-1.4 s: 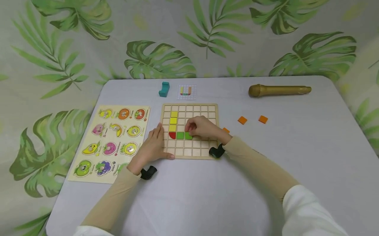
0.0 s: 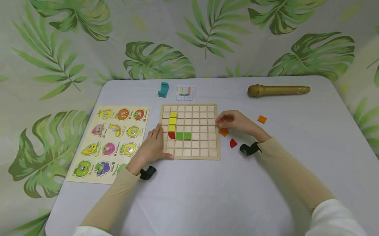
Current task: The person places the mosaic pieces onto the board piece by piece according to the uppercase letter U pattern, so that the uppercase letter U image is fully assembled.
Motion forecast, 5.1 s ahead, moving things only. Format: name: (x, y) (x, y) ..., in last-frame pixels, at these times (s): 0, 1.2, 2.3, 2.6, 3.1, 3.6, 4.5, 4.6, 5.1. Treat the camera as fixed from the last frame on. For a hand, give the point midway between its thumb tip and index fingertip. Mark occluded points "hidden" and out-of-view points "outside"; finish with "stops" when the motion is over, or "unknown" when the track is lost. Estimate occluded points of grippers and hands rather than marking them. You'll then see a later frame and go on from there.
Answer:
red quarter-circle tile: (233, 143) (233, 143) (223, 134) (213, 134) (197, 135) stops
right hand: (219, 124) (235, 140) (223, 133) (214, 132) (200, 133) (197, 134) (221, 125) (225, 124) (233, 126)

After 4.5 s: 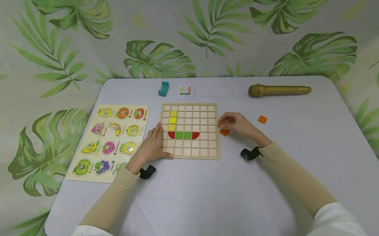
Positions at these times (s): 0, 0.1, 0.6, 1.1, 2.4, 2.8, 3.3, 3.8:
orange square tile: (224, 132) (224, 132) (224, 132) (224, 132) (198, 128) stops
right hand: (221, 125) (225, 124) (233, 126) (227, 129) (201, 125) (200, 126) (202, 124) (225, 118)

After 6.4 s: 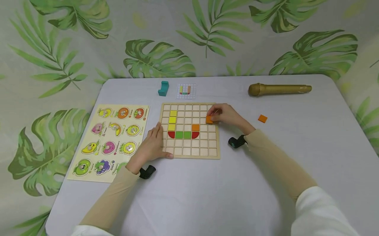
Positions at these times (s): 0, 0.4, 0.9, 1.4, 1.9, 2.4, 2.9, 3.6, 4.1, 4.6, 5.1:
orange square tile: (210, 119) (197, 120) stops
orange square tile: (262, 119) (262, 119) (262, 119) (262, 119) (262, 119) (262, 119) (262, 118) (247, 116) (215, 114) (197, 113) (195, 114)
right hand: (212, 117) (199, 118) (198, 118) (219, 113) (254, 110) (268, 113) (265, 117) (250, 113) (217, 111) (199, 111) (198, 112)

